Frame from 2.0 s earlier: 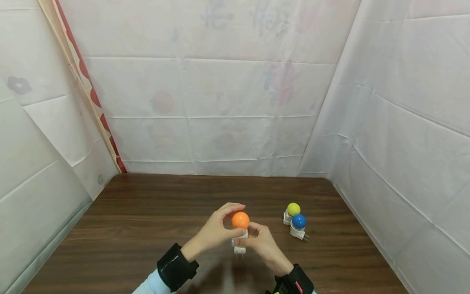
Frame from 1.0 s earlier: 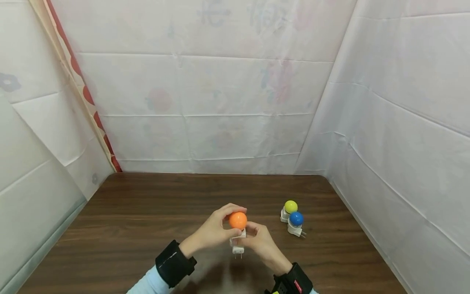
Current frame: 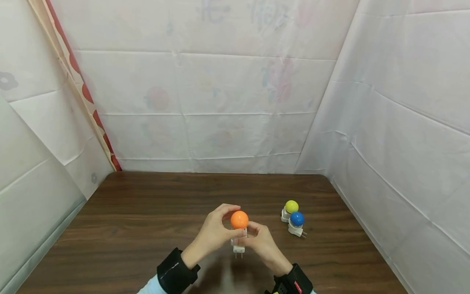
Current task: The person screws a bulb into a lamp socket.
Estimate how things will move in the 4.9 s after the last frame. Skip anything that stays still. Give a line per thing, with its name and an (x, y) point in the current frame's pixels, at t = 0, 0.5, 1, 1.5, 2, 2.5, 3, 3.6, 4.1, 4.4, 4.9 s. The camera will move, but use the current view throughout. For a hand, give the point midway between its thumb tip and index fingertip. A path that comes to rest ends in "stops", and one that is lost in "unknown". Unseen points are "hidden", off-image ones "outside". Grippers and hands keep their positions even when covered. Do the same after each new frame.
orange light bulb: (239, 220) (239, 221) (238, 226) (237, 225) (238, 224) (239, 226) (238, 228) (238, 225) (237, 226) (237, 228) (236, 233)
white plug-in lamp socket: (239, 243) (238, 244) (237, 248) (236, 247) (238, 248) (238, 249) (237, 249) (237, 249) (236, 249) (236, 250) (235, 255)
left hand: (237, 221) (238, 222) (236, 226) (235, 223) (239, 227) (239, 228) (238, 229) (237, 226) (237, 228) (236, 229) (236, 235)
right hand: (228, 236) (227, 235) (226, 240) (225, 239) (227, 239) (227, 241) (226, 242) (227, 239) (226, 239) (226, 241) (224, 249)

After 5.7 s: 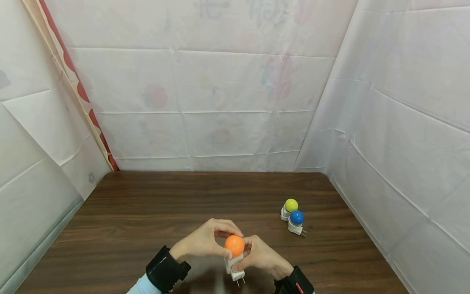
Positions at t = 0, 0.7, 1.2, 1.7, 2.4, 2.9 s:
orange light bulb: (234, 245) (233, 249) (235, 238) (238, 237) (239, 238) (271, 222)
white plug-in lamp socket: (236, 267) (235, 271) (235, 258) (238, 256) (237, 257) (264, 235)
left hand: (231, 248) (230, 252) (232, 240) (232, 238) (230, 237) (220, 245)
right hand: (224, 264) (223, 267) (223, 250) (226, 246) (229, 246) (261, 231)

